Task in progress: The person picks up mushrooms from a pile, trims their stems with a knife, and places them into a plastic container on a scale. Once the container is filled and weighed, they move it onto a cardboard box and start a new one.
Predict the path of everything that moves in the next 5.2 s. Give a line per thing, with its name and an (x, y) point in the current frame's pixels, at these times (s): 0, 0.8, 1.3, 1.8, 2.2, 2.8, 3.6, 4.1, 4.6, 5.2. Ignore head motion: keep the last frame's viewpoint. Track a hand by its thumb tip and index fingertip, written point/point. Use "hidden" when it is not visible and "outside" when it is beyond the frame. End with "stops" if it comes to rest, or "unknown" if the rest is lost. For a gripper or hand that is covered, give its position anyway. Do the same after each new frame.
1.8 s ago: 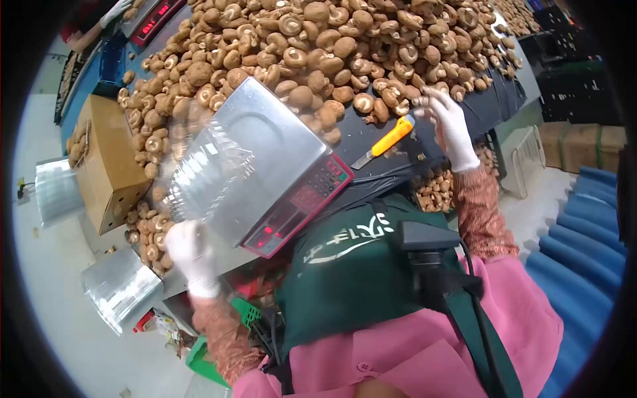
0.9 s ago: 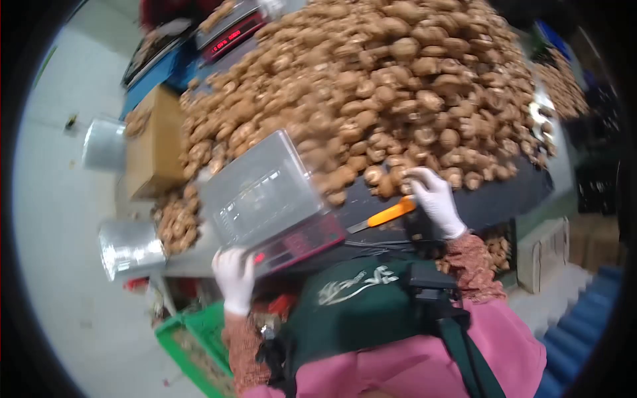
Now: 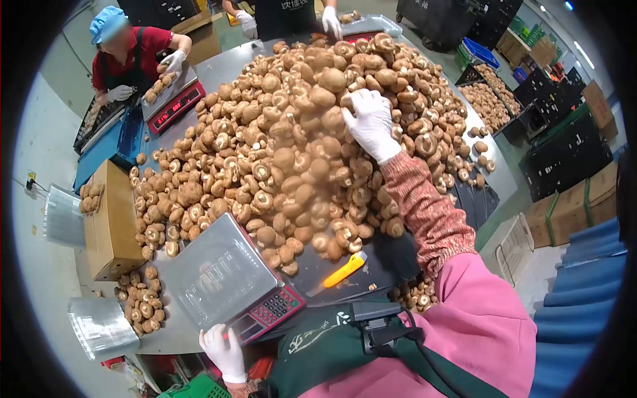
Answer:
large cracked mushroom: (352, 101) (281, 115) (141, 245) (369, 282) hidden hidden hidden hidden hidden hidden
large brown mushroom: hidden hidden hidden hidden (327, 123) (315, 129) (142, 228) (137, 281) (148, 275) (120, 272)
left hand: (230, 332)/(224, 329) (205, 310)/(199, 305) (139, 291)/(124, 278) (153, 291)/(147, 279) (176, 289)/(171, 276) (185, 297)/(179, 285) (140, 296)/(132, 286) (134, 286)/(131, 280) (155, 324)/(151, 322) (120, 283)/(117, 263)
right hand: (343, 112)/(347, 101) (307, 102)/(273, 105) (141, 233)/(139, 238) (361, 293)/(372, 275) (331, 146)/(334, 130) (333, 115)/(315, 116) (138, 221)/(142, 216) (137, 268)/(139, 273) (145, 261)/(147, 266) (130, 285)/(112, 250)

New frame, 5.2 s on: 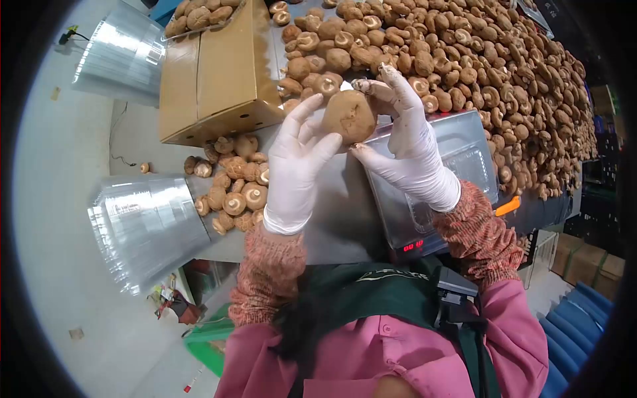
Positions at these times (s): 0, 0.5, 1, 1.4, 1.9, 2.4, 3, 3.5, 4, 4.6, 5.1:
large brown mushroom: (349, 116) (294, 57) (350, 72) (559, 202) hidden hidden hidden hidden hidden hidden hidden
brown shiitake mushroom: hidden hidden hidden hidden hidden (542, 86) (573, 160) (580, 170) hidden hidden hidden
large brown mushroom: hidden hidden hidden hidden hidden hidden hidden hidden (560, 73) (555, 180) (467, 184)
left hand: (340, 138)/(323, 98) (279, 74)/(270, 57) (242, 79)/(246, 68) (282, 121)/(285, 112) (337, 135)/(335, 121) (337, 177)/(333, 164) (387, 169)/(382, 152) (452, 168)/(442, 150) (447, 209)/(438, 192) (564, 188)/(541, 150) (468, 210)/(446, 143)
right hand: (353, 149)/(384, 66) (307, 79)/(305, 32) (359, 96)/(363, 54) (552, 211)/(568, 201) (555, 135)/(559, 127) (540, 93)/(550, 87) (566, 169)/(581, 159) (578, 172)/(583, 165) (567, 78)/(557, 70) (550, 193)/(570, 145) (483, 204)/(515, 154)

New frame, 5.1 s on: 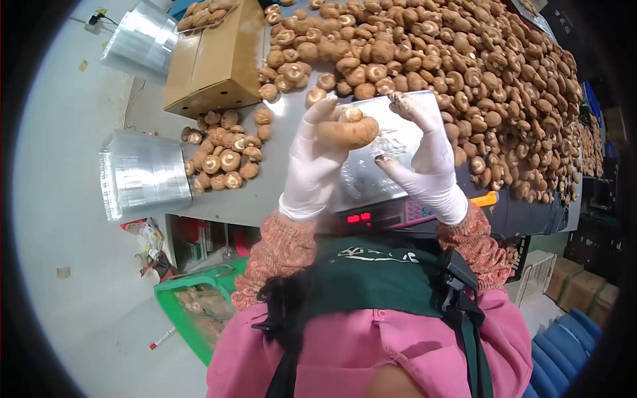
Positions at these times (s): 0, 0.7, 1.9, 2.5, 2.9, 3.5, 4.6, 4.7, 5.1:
large brown mushroom: (347, 130) (226, 93) (154, 42) (206, 149) hidden hidden hidden hidden hidden
brown shiitake mushroom: hidden hidden hidden hidden hidden hidden (500, 143) (495, 154) (487, 159)
left hand: (346, 153)/(328, 98) (239, 112)/(221, 87) (153, 44)/(147, 42) (210, 154)/(199, 135) (245, 128)/(239, 108) (256, 187)/(246, 170) (493, 168)/(481, 142) (496, 167)/(481, 137) (491, 175)/(476, 139)
right hand: (382, 157)/(401, 102) (212, 114)/(231, 70) (199, 23)/(197, 10) (354, 57)/(367, 38) (220, 226)/(203, 177) (443, 321)/(442, 295) (498, 154)/(504, 147) (493, 166)/(504, 154) (492, 176)/(500, 162)

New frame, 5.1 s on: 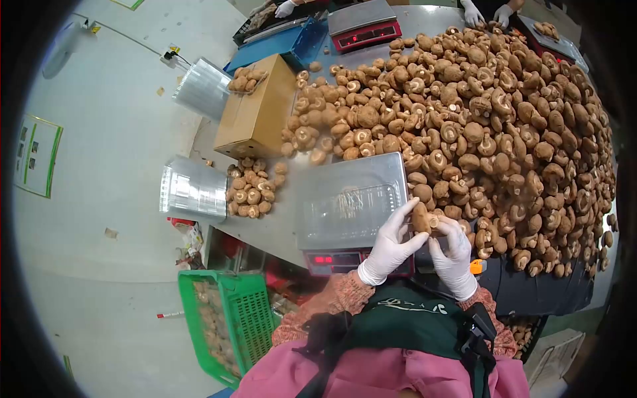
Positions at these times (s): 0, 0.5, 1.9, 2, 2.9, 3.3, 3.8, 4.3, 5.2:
brown shiitake mushroom: (423, 219) (385, 195) (385, 198) (384, 198) (378, 205) (395, 212) (388, 209) (383, 200) (390, 203)
small round mushroom: hidden hidden hidden hidden hidden (439, 219) (439, 219) (428, 220) (467, 263)
left hand: (426, 237)/(416, 198) (391, 209)/(377, 181) (390, 213)/(376, 183) (389, 214)/(374, 182) (386, 221)/(370, 187) (388, 229)/(391, 193) (390, 223)/(382, 197) (388, 214)/(376, 190) (458, 260)/(462, 254)
right hand: (432, 238)/(436, 222) (443, 229)/(442, 215) (444, 235)/(445, 225) (443, 236)/(443, 225) (447, 252)/(446, 243) (451, 268)/(450, 257) (440, 254)/(440, 243) (427, 226)/(433, 206) (460, 275)/(475, 248)

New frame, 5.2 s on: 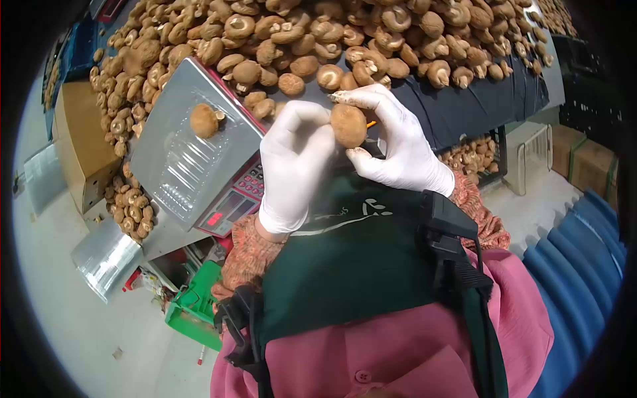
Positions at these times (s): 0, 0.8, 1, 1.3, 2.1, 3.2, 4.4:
small round mushroom: (348, 125) (402, 133) (344, 150) (190, 167) (200, 159) stops
brown shiitake mushroom: hidden hidden hidden hidden (374, 68) (310, 107) (128, 212)
left hand: (329, 129)/(329, 118) (378, 174)/(372, 123) (347, 174)/(335, 128) (206, 167)/(170, 150) (313, 124)/(309, 103) (320, 121)/(294, 91) (134, 208)/(121, 218)
right hand: (351, 146)/(343, 97) (429, 121)/(387, 121) (365, 132)/(324, 146) (365, 115)/(365, 99) (374, 80)/(381, 54) (328, 92)/(325, 115) (261, 134)/(236, 107)

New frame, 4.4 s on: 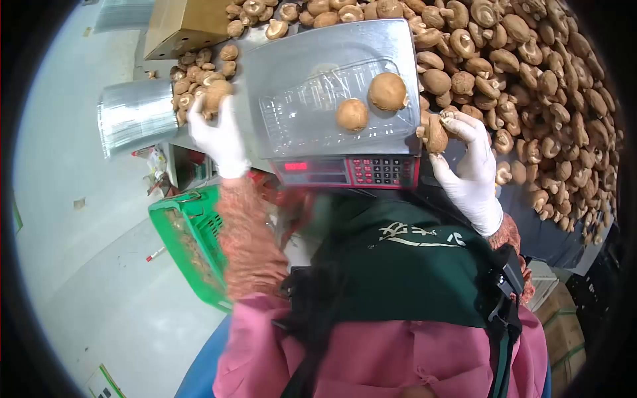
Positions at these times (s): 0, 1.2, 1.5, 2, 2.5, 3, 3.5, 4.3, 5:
light brown mushroom: (434, 133) (393, 114) stops
speckled brown mushroom: hidden hidden (453, 112) (460, 130) (502, 207) (427, 134) (189, 99) hidden hidden
brown shiitake mushroom: hidden hidden hidden hidden hidden hidden hidden (509, 124) (461, 141)
left hand: (228, 98)/(203, 96) (351, 135)/(354, 113) (360, 149)/(368, 122) (429, 170)/(436, 137) (437, 183)/(447, 153) (435, 147)/(428, 101) (174, 102)/(182, 95) (308, 145)/(298, 110) (461, 165)/(471, 121)
right hand: (434, 154)/(445, 122) (445, 132)/(450, 121) (459, 125)/(471, 100) (495, 138)/(469, 121) (501, 222)/(518, 200) (473, 207)/(504, 172) (500, 184)/(509, 157) (501, 127)/(509, 111) (472, 152)/(469, 131)

